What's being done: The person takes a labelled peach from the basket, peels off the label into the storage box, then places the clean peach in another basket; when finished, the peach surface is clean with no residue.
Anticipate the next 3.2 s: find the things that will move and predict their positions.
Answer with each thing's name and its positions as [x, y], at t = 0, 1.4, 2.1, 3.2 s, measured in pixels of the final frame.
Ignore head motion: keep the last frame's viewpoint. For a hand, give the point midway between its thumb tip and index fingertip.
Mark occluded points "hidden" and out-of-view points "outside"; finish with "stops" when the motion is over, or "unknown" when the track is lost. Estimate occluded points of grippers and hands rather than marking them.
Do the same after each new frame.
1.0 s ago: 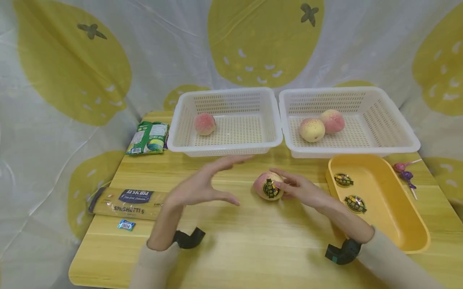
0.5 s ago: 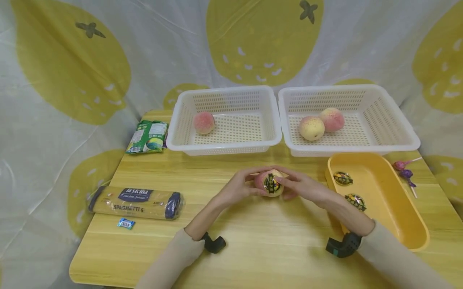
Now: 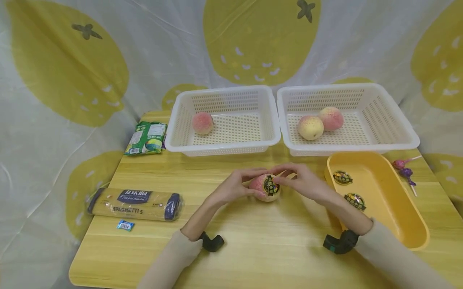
black and yellow label: [271, 185] [293, 167] [366, 173] [360, 182]
right hand: [268, 176] [293, 156] [362, 165] [357, 166]

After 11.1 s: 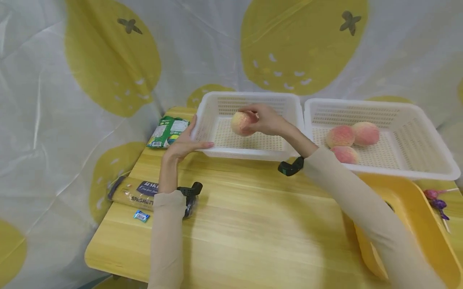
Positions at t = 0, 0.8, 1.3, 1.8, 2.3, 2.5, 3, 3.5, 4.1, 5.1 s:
pink and yellow peach: [244, 123] [287, 188] [285, 195] [284, 196] [283, 196] [279, 194] [271, 193] [270, 194] [267, 191] [268, 187]
left hand: [198, 128] [197, 127] [197, 126] [244, 151] [279, 191] [275, 190] [271, 184] [268, 188] [265, 184] [264, 180]
right hand: [237, 121] [281, 187] [279, 193] [281, 193] [283, 192] [282, 191] [281, 190] [278, 188] [277, 183] [283, 179]

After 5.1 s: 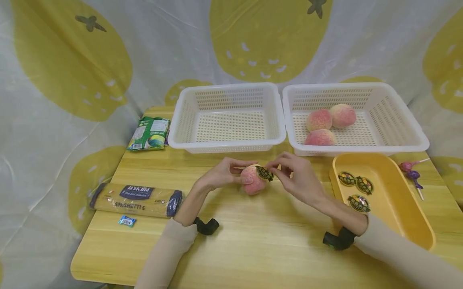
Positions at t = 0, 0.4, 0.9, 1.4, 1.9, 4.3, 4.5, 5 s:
pink and yellow peach: [253, 179] [255, 179] [256, 179] [256, 179] [256, 178] [324, 143] [338, 134] [354, 136]
black and yellow label: [265, 173] [307, 160] [366, 184] [371, 216] [377, 221] stops
left hand: [249, 173] [248, 173] [248, 173] [249, 172] [249, 173] [319, 140] [336, 128] [344, 125]
right hand: [266, 170] [308, 155] [365, 176] [367, 207] [368, 211] [408, 112] stops

